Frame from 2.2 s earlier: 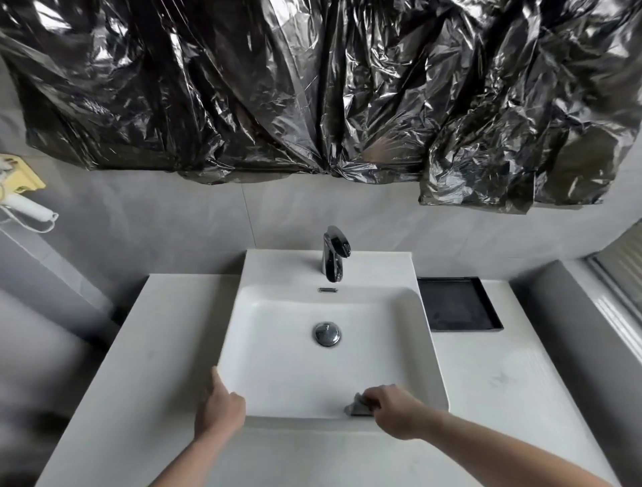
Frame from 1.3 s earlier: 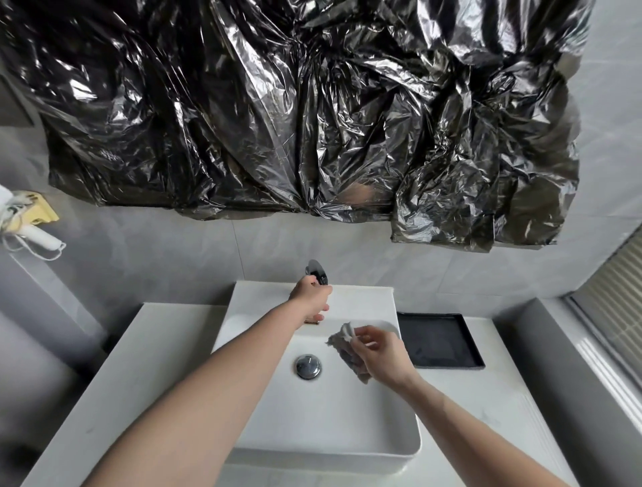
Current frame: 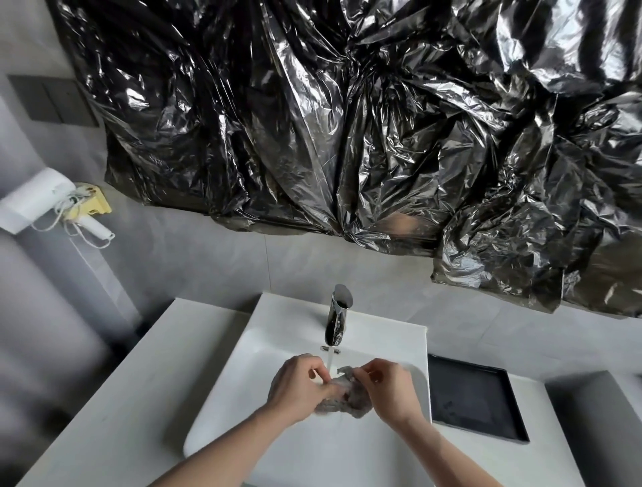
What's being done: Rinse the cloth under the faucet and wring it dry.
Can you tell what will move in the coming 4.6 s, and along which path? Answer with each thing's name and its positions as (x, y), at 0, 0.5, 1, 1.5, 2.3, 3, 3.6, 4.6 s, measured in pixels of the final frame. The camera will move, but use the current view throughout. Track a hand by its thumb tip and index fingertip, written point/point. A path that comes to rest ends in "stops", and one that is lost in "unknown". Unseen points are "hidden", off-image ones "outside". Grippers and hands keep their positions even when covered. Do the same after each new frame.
gray cloth: (346, 394) (345, 384) (341, 401) (355, 362) (345, 388) (341, 371) (316, 382) (323, 353)
left hand: (346, 386)/(326, 382) (330, 381)/(315, 379) (289, 405)/(292, 390) (352, 390)/(348, 389) (334, 359)/(324, 365) (326, 347)/(317, 356) (302, 348)/(300, 355) (318, 350)/(316, 348)
right hand: (354, 370)/(358, 383) (365, 359)/(369, 375) (362, 353)/(362, 355) (380, 351)/(367, 347) (358, 360)/(362, 353) (358, 350)/(362, 363) (338, 358)/(341, 368) (318, 360)/(325, 371)

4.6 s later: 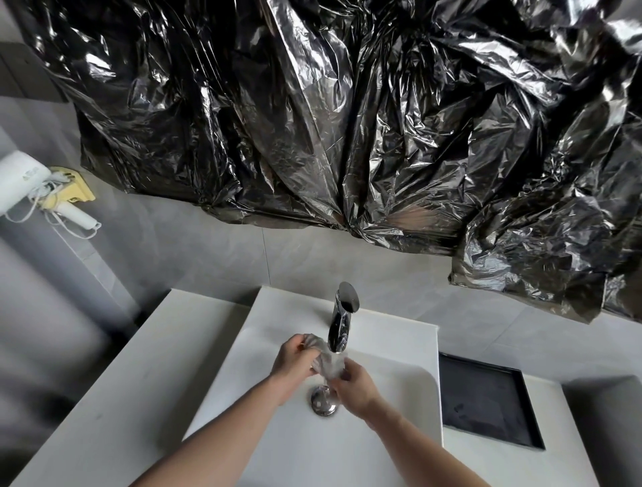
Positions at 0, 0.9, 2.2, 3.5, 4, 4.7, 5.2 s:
gray cloth: (326, 358) (335, 367) (328, 365) (337, 366) (334, 369) (371, 392) (374, 382)
left hand: (320, 354)/(318, 353) (327, 348)/(333, 361) (323, 350)/(326, 355) (314, 351)/(315, 365) (310, 344)/(321, 309) (348, 396)/(365, 364) (368, 365)/(368, 370)
right hand: (320, 368)/(328, 379) (337, 393)/(331, 369) (336, 366)/(328, 376) (335, 393)/(348, 372) (328, 367)/(328, 384) (379, 415)/(375, 373) (386, 398)/(381, 370)

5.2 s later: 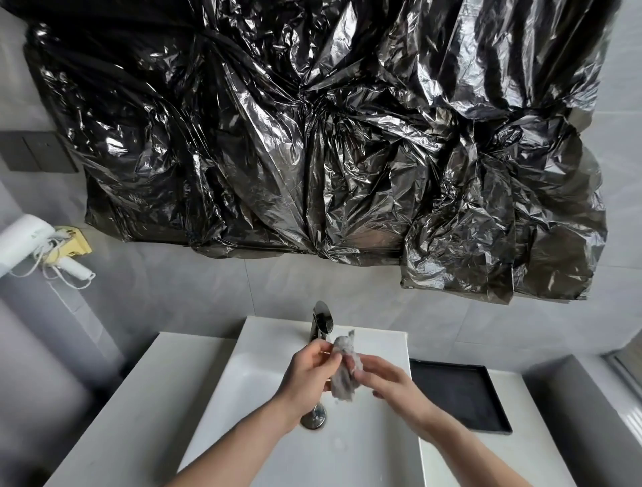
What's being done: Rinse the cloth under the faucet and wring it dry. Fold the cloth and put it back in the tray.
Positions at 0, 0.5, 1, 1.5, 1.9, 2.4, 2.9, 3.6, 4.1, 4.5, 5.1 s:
gray cloth: (344, 367) (344, 357) (330, 377) (337, 369) (338, 381) (338, 382) (346, 357) (334, 386) (342, 402) (350, 417) (347, 465)
left hand: (338, 353)/(339, 359) (319, 375)/(346, 337) (316, 375)/(311, 379) (326, 399)/(331, 370) (319, 413)/(340, 377) (329, 392)/(327, 395) (325, 377)/(333, 338) (316, 384)/(320, 389) (341, 430)/(339, 408) (338, 403)/(335, 407) (294, 437)/(306, 440)
right hand: (353, 375)/(349, 358) (344, 383)/(353, 373) (342, 381)/(330, 384) (336, 378)/(332, 358) (330, 420)/(332, 407) (353, 381)/(345, 382) (342, 375)/(352, 372) (353, 392)/(347, 400) (349, 395)/(351, 403) (337, 433)/(354, 405) (377, 443)/outside

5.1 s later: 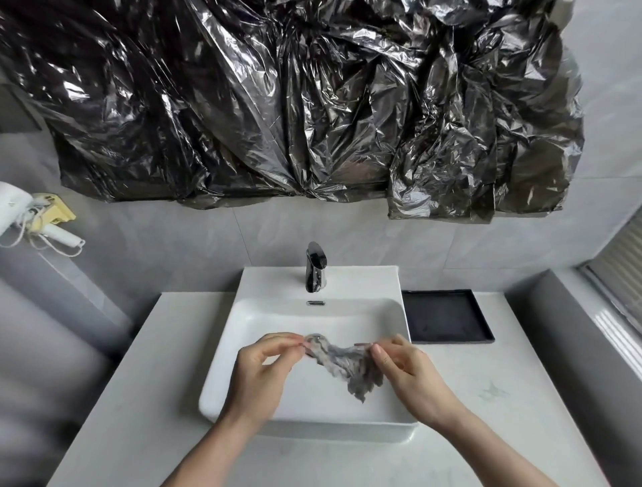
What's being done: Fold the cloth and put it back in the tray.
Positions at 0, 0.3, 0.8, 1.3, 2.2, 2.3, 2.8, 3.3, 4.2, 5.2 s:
gray cloth: (347, 363) (344, 376) (347, 451) outside (492, 470) (506, 460) outside outside outside (458, 319)
left hand: (299, 349)/(310, 348) (280, 352)/(288, 351) (287, 412)/(290, 396) outside (439, 479)/outside outside outside (426, 485)/(427, 474) outside/(424, 456) (447, 306)/(436, 307)
right hand: (373, 344)/(372, 380) (383, 361)/(377, 361) (406, 460)/(412, 431) outside (561, 466)/(561, 467) (579, 474)/(575, 474) outside (513, 486)/outside outside (468, 305)/(472, 310)

